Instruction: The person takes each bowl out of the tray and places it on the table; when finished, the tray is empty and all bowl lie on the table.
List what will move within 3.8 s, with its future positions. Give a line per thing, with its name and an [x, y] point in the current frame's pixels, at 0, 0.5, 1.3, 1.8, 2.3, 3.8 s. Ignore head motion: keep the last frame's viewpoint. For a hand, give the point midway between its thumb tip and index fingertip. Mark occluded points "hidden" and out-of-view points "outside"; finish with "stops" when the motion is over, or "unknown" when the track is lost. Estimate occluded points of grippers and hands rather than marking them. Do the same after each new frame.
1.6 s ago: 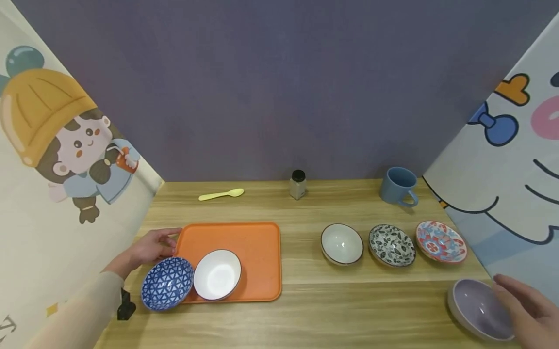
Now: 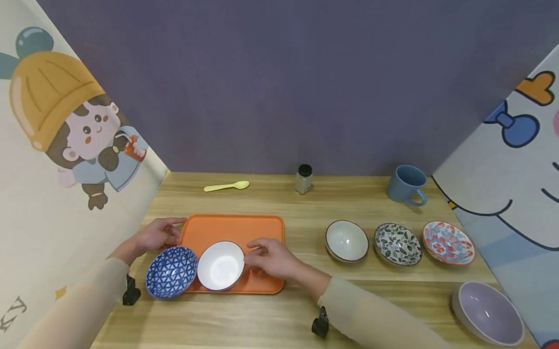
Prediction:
white bowl with dark rim: [221, 266] [221, 266] [220, 269] [225, 268] [247, 257] [392, 299]
right hand: [247, 255] [240, 259] [239, 262] [244, 260] [267, 250] [419, 305]

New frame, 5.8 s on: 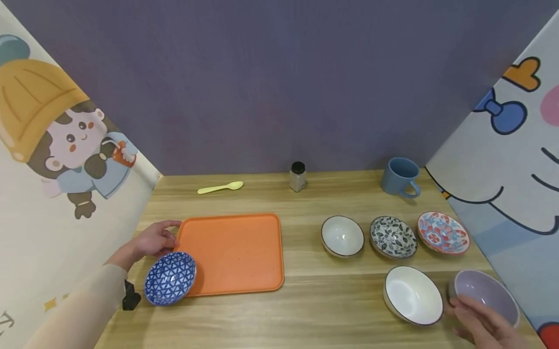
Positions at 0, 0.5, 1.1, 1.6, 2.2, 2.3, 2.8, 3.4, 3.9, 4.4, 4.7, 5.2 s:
blue triangle-patterned bowl: [170, 278] [170, 278] [170, 278] [170, 278] [170, 278] [170, 279] [170, 279] [169, 280] [170, 281] [190, 267] [216, 253] [263, 246]
right hand: [459, 297] [387, 274] [262, 259] [212, 261] [189, 266] [187, 267] [186, 265] [186, 267] [186, 268] [209, 254] [235, 242] [285, 240]

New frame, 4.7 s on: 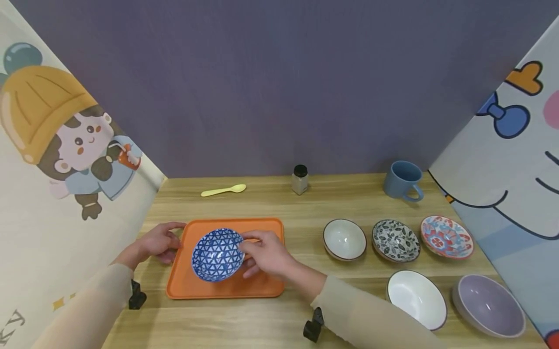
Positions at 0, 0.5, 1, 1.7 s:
blue triangle-patterned bowl: [218, 255] [265, 248] [301, 269] hidden
right hand: [238, 244] [287, 242] [326, 262] unknown

